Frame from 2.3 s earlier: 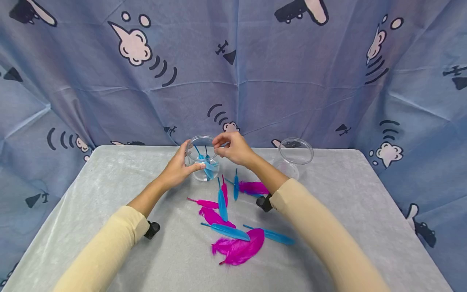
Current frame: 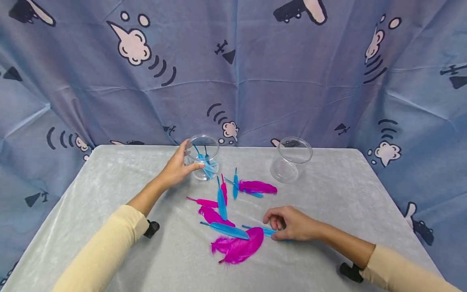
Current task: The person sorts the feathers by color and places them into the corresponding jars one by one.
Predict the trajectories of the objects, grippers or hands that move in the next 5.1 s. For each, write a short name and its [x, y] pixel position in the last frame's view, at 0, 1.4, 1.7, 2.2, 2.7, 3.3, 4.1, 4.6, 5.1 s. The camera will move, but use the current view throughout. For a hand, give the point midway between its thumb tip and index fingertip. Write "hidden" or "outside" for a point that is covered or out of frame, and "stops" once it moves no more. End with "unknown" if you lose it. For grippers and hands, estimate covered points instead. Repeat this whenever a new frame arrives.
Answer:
long slim blue feather: [272, 233] [268, 215] [263, 201] [251, 185] [241, 170] [235, 145] [219, 134] [212, 143] [207, 163]
right hand: [275, 231] [276, 215] [272, 202] [261, 188] [250, 174] [241, 151] [226, 140] [222, 148] [224, 150]

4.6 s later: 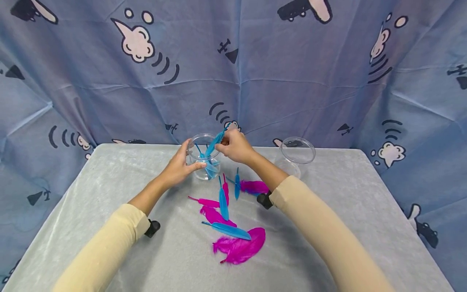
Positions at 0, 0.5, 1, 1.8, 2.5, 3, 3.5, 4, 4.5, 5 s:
long slim blue feather: [215, 143] [209, 164] stops
broad blue feather: [230, 231] [230, 231] [230, 231] [230, 231] [230, 231] [230, 231] [230, 228] [231, 215] [233, 185] [228, 166]
right hand: [224, 148] [226, 149] [235, 169] [241, 221] [241, 230] [242, 230] [242, 227] [243, 218] [240, 196] [232, 178]

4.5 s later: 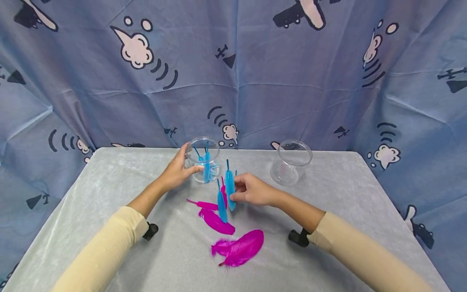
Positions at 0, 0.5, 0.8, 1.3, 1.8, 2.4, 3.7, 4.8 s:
broad blue feather: [230, 187] [225, 168] [224, 155] [218, 140] [214, 141] [208, 163] stops
right hand: [237, 198] [229, 180] [227, 167] [223, 149] [219, 149] [217, 152] [235, 191] [228, 208]

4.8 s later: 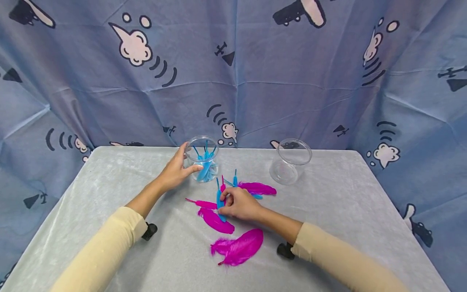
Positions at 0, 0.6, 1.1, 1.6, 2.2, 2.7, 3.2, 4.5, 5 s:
medium blue feather: [220, 202] [220, 202] [220, 202] [220, 200] [224, 196] [226, 192] [230, 179] [210, 133] [207, 135]
right hand: [228, 207] [229, 209] [226, 206] [227, 208] [232, 201] [236, 196] [241, 189] [221, 147] [219, 148]

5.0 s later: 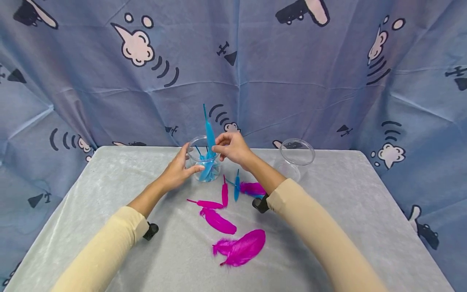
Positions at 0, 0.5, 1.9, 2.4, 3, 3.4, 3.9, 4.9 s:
medium blue feather: [209, 135] [206, 143] [203, 159] stops
narrow blue feather: [250, 195] [250, 195] [250, 195] [250, 195] [250, 195] [251, 194] [242, 191] [239, 162]
right hand: [221, 148] [221, 152] [238, 168] [237, 179] [237, 182] [237, 181] [236, 174] [237, 143]

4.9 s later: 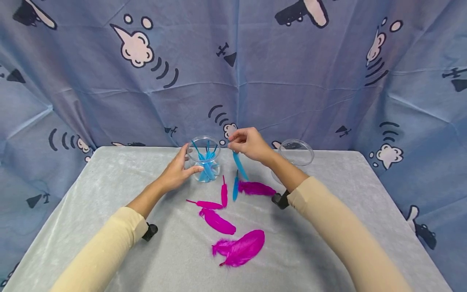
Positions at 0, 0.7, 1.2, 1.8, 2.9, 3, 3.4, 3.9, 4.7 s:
narrow blue feather: [239, 163] [229, 147] [214, 138] [211, 140] [209, 163] stops
right hand: [236, 144] [228, 126] [218, 116] [218, 117] [222, 140] [226, 139] [238, 149] [243, 165] [243, 172]

